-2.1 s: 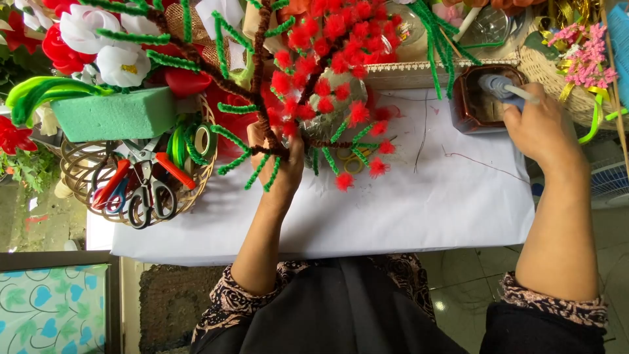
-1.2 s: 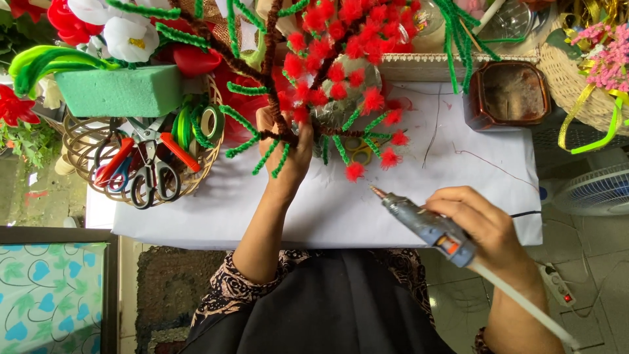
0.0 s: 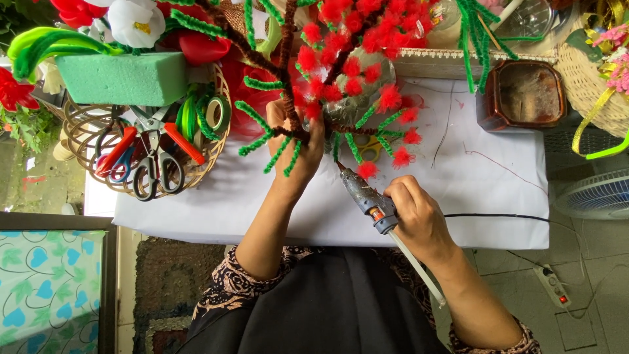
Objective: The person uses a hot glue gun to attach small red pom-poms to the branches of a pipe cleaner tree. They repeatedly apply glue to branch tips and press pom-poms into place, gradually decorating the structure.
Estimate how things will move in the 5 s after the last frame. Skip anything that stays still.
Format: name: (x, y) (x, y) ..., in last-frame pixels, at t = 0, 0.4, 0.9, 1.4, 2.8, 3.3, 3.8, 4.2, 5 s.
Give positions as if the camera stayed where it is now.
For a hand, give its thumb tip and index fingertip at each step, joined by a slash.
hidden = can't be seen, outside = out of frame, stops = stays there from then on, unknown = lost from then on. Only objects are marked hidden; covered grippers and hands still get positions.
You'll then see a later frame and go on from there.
hot glue gun: (370, 201) (370, 201) (367, 200) (416, 203) (527, 104) (540, 107) stops
pipe cleaner tree: (289, 73) (289, 73) (288, 71) (286, 75) (285, 63) (278, 64) stops
left hand: (313, 116)/(307, 122) (313, 116)/(307, 121) (315, 115)/(307, 123) (314, 114)/(309, 123) (313, 107)/(314, 115) (319, 108)/(319, 114) (309, 101)/(312, 110) (308, 99)/(312, 108) (305, 101)/(309, 112)
right hand: (386, 197)/(389, 200) (385, 197)/(391, 201) (386, 197)/(388, 199) (421, 197)/(421, 197) (536, 110)/(544, 93) (429, 65)/(433, 55) (392, 35)/(406, 34) (405, 24)/(419, 17) (386, 35)/(408, 29)

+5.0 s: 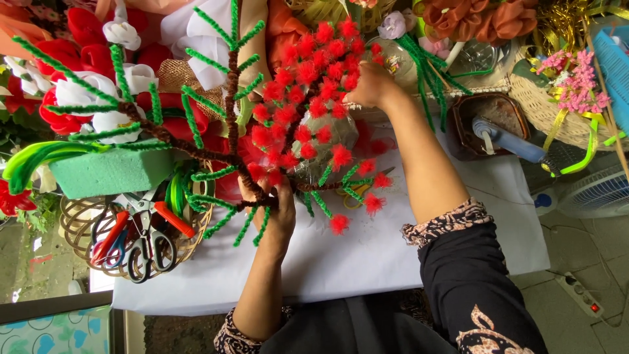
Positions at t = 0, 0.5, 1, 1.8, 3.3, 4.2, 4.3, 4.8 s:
pipe cleaner tree: (244, 150) (244, 149) (245, 152) (253, 153) (256, 152) (256, 156) (254, 156) (258, 152)
small red pom-pom: hidden (366, 88) (386, 114) (391, 186) (404, 199) (364, 224) (361, 224) (304, 262)
left hand: (277, 176)/(283, 185) (279, 174)/(281, 173) (281, 177)/(284, 184) (282, 183)/(284, 186) (285, 186)/(286, 191) stops
right hand: (349, 95)/(366, 89) (369, 91)/(364, 94) (384, 116)/(383, 101) (395, 186)/(405, 174) (409, 198)/(413, 190) (381, 214)/(381, 214) (375, 215)/(375, 215) (315, 256)/(312, 257)

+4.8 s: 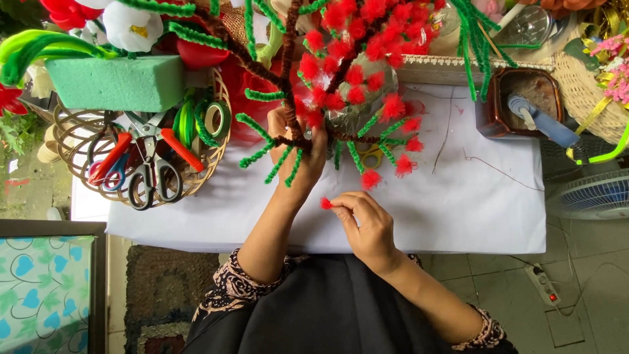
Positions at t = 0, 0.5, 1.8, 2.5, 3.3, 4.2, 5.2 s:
pipe cleaner tree: (290, 81) (291, 81) (291, 81) (292, 79) (289, 80) (292, 80) (274, 69)
small red pom-pom: (326, 204) (340, 175) (338, 171) (336, 169) (330, 171) stops
left hand: (315, 125)/(307, 129) (314, 122)/(308, 126) (317, 122)/(312, 127) (315, 119)/(310, 126) (314, 123)/(310, 131) (328, 122)/(323, 127) (304, 119)/(304, 123)
right hand: (334, 201)/(331, 202) (346, 176)/(347, 179) (346, 177)/(357, 167) (338, 171)/(346, 167) (405, 196)/(405, 196) (398, 196)/(399, 196) (398, 193)/(400, 193)

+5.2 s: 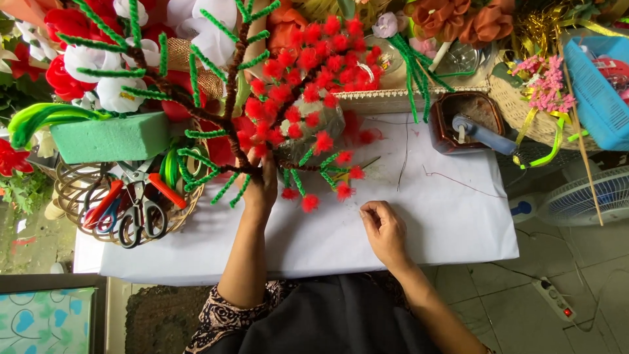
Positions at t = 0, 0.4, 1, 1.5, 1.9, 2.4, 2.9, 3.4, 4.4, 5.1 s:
hot glue gun: (479, 133) (479, 133) (479, 133) (479, 133) (469, 129) (473, 124) (488, 135) (424, 197) (402, 196) (389, 194)
right hand: (363, 211)/(365, 211) (363, 212)/(364, 212) (364, 211)/(365, 211) (447, 163)/(461, 151) (463, 139)/(475, 123) (469, 137)/(485, 130) (475, 154)/(496, 136) (410, 209)/(421, 188) (390, 203)/(396, 189) (380, 200)/(389, 193)

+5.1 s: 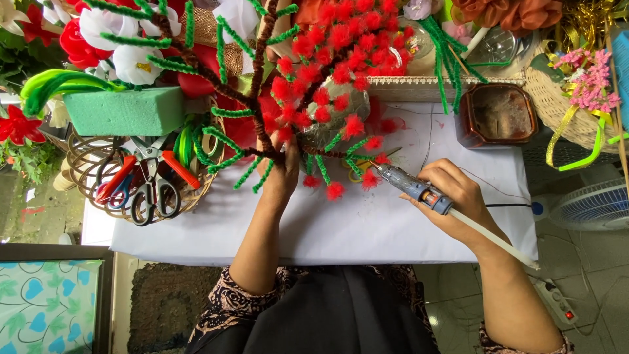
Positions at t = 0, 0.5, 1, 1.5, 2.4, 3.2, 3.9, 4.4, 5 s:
hot glue gun: (413, 187) (410, 184) (409, 184) (410, 182) (422, 179) (516, 123) (506, 125) stops
pipe cleaner tree: (261, 96) (262, 96) (262, 97) (261, 98) (261, 97) (262, 99) (255, 96) (250, 98) (250, 103)
right hand: (406, 193)/(417, 185) (403, 189)/(419, 189) (401, 187)/(420, 190) (403, 186)/(423, 190) (412, 184)/(430, 186) (502, 137)/(522, 130) (505, 140)/(531, 110) (405, 108)/(404, 107) (367, 64)/(370, 54)

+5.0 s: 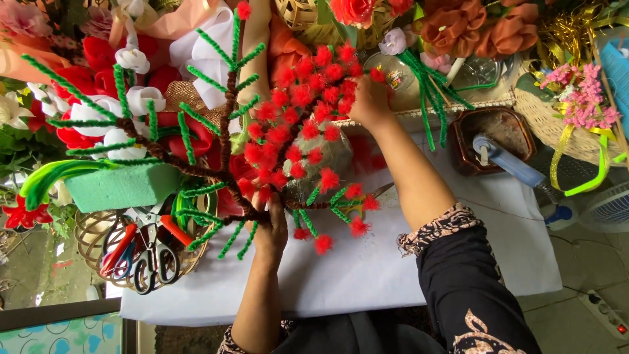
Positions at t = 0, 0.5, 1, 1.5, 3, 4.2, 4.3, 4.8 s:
small red pom-pom: hidden (363, 110) (385, 162) (395, 213) (364, 214) (347, 210) stops
right hand: (351, 105)/(353, 95) (369, 111)/(371, 105) (395, 158)/(386, 150) (405, 206)/(393, 206) (374, 214)/(377, 211) (356, 207)/(358, 206) (355, 207)/(358, 206) (366, 215)/(366, 212)

